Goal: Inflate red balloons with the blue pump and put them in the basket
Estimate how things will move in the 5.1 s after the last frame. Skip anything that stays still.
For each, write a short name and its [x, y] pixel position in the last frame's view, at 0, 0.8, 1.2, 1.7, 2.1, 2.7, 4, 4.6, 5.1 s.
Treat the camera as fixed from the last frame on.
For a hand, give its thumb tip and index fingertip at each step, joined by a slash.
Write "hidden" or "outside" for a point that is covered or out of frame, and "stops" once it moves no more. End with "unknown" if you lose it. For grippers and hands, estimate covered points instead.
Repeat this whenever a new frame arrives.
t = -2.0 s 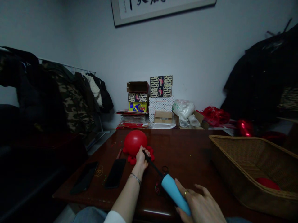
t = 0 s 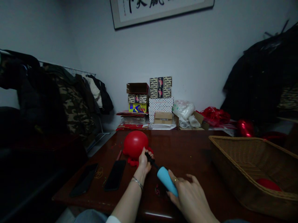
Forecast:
blue hand pump: [166, 178] [166, 178] [175, 189] [164, 173] [164, 176] [175, 188] [176, 190] [165, 175] [168, 181]
right hand: [173, 191]/[168, 172] [174, 193]/[170, 173] [188, 210]/[179, 186] [171, 185]/[168, 167] [171, 189]/[167, 170] [187, 207]/[180, 190] [189, 211]/[182, 189] [171, 187]/[169, 169] [176, 196]/[172, 177]

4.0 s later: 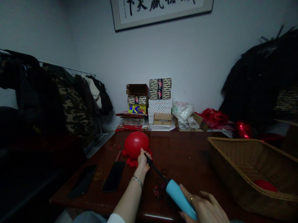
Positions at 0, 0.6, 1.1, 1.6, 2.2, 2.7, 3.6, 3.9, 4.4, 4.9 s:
blue hand pump: [175, 191] [164, 176] [167, 182] [177, 191] [164, 175] [170, 186] [164, 175] [163, 177] [173, 188] [166, 178]
left hand: [141, 147]/[145, 153] [147, 149]/[151, 156] [145, 148]/[148, 155] [142, 147]/[145, 152] [149, 149]/[152, 155] [144, 147]/[147, 153] [148, 147]/[151, 154] [147, 147]/[150, 154] [143, 146]/[147, 152] [144, 146]/[148, 152]
right hand: [187, 212]/[181, 190] [170, 188]/[168, 170] [175, 197]/[171, 178] [189, 212]/[182, 190] [170, 187]/[168, 168] [180, 201]/[174, 180] [172, 187]/[169, 170] [170, 189]/[167, 170] [183, 205]/[175, 183] [174, 190]/[169, 171]

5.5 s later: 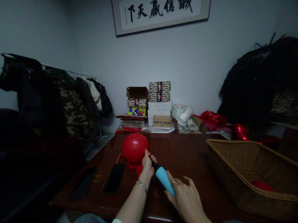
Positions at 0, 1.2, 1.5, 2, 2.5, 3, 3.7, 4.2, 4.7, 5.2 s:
blue hand pump: [164, 178] [165, 177] [164, 174] [165, 179] [170, 186] [162, 176] [170, 191] [164, 180] [163, 183] [171, 192]
left hand: [145, 148]/[149, 154] [149, 149]/[151, 155] [147, 148]/[150, 154] [143, 147]/[145, 151] [141, 147]/[144, 151] [147, 148]/[151, 154] [143, 148]/[146, 154] [146, 148]/[149, 156] [144, 148]/[146, 154] [144, 147]/[146, 153]
right hand: [170, 191]/[167, 172] [172, 188]/[169, 171] [169, 183]/[168, 169] [171, 192]/[168, 173] [178, 200]/[173, 181] [168, 187]/[166, 168] [179, 207]/[173, 185] [169, 192]/[167, 173] [168, 198]/[166, 177] [181, 208]/[175, 186]

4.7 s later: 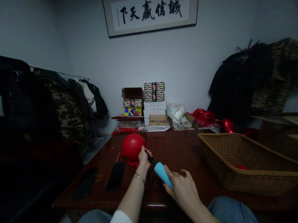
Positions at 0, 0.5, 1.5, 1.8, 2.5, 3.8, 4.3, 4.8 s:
blue hand pump: [162, 173] [170, 179] [169, 177] [170, 175] [161, 170] [163, 171] [175, 184] [165, 171]
right hand: [168, 184]/[165, 167] [179, 191]/[173, 174] [176, 188]/[172, 171] [176, 185]/[174, 170] [166, 180]/[164, 164] [168, 180]/[166, 164] [186, 197]/[179, 177] [171, 179]/[168, 164]

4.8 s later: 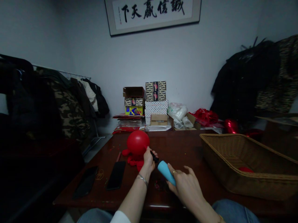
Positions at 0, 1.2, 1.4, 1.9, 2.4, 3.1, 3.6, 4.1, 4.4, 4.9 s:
blue hand pump: [165, 172] [171, 178] [164, 170] [166, 176] [173, 182] [166, 172] [175, 182] [165, 169] [165, 170] [176, 185]
right hand: [171, 180]/[168, 164] [179, 190]/[173, 172] [170, 180]/[167, 164] [173, 188]/[169, 170] [181, 194]/[175, 175] [171, 183]/[169, 167] [183, 196]/[179, 176] [171, 177]/[169, 162] [169, 179]/[169, 165] [185, 201]/[179, 180]

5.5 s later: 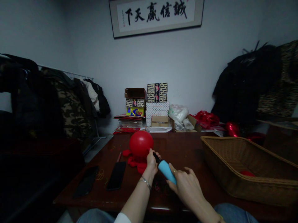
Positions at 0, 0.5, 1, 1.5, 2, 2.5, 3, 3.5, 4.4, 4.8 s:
blue hand pump: [166, 170] [171, 180] [175, 183] [163, 169] [173, 185] [172, 182] [164, 173] [176, 187] [163, 172] [176, 187]
left hand: [151, 147]/[154, 152] [148, 146]/[150, 151] [145, 145]/[148, 149] [149, 146]/[152, 151] unknown
right hand: [171, 180]/[170, 165] [178, 193]/[175, 175] [183, 196]/[178, 176] [167, 178]/[167, 163] [181, 200]/[176, 180] [178, 194]/[174, 175] [169, 182]/[168, 167] [184, 203]/[179, 180] [169, 181]/[168, 166] [184, 205]/[179, 184]

